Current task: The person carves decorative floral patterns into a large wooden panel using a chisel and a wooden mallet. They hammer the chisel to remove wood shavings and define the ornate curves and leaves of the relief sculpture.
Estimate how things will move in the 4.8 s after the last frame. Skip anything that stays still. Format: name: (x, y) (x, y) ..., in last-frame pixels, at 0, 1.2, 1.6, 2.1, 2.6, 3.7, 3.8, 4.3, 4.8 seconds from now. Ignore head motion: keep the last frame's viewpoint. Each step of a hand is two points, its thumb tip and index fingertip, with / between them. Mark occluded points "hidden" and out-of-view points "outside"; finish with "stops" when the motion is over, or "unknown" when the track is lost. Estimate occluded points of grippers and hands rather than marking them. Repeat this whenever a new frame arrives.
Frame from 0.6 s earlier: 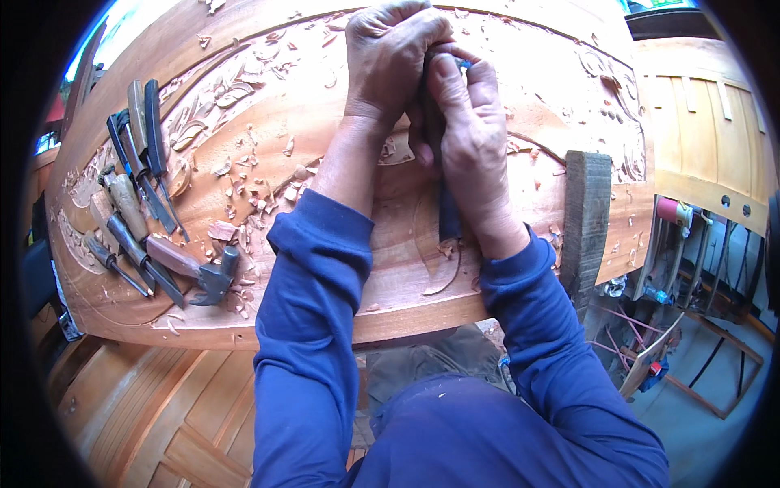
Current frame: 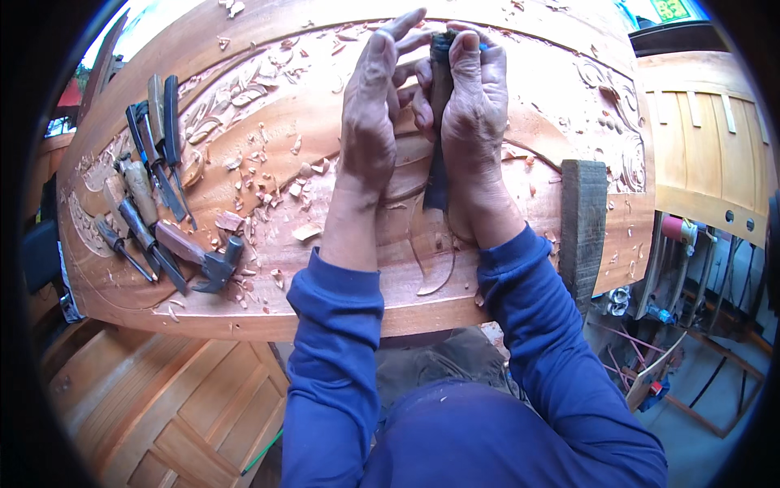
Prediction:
wide flat chisel with wooden handle: (440, 122) (424, 166) (421, 168) (558, 221) (528, 324) (451, 306) (453, 293) (458, 289) (414, 323)
left hand: (373, 35)/(417, 18) (381, 62)/(389, 64) (389, 53)/(394, 56) (331, 44)/(378, 41) (323, 44)/(359, 38) (490, 318)/(464, 313) (492, 313)/(469, 308) (498, 298)/(479, 299) (473, 356)/(453, 322)
right hand: (471, 36)/(450, 33) (408, 78)/(399, 64) (413, 79)/(401, 64) (616, 188)/(596, 151) (538, 361)/(555, 325) (462, 344)/(453, 326) (465, 335)/(457, 318) (473, 324)/(468, 299) (454, 361)/(458, 331)

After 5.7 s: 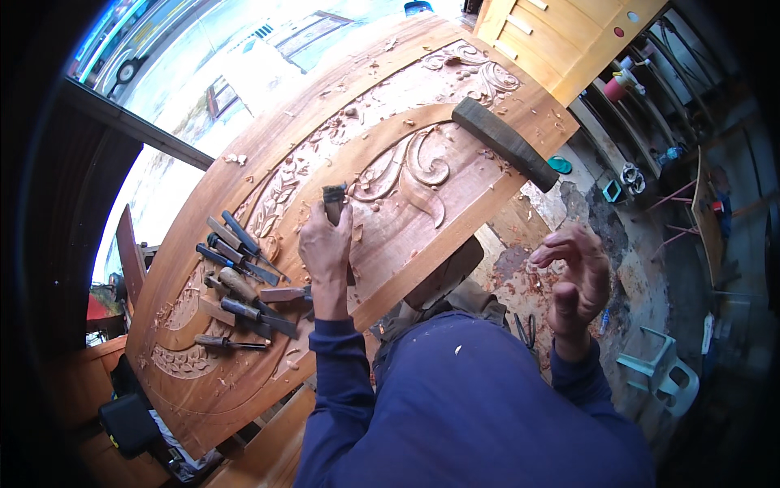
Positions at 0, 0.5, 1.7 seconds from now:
dark wooden block mallet: (506, 142) (506, 142) (486, 105)
left hand: (350, 209)/(330, 213) (337, 205)/(310, 203) (402, 308)/(384, 290)
right hand: (564, 300)/(576, 225) (525, 252)/(531, 217) (494, 123)/(495, 94)

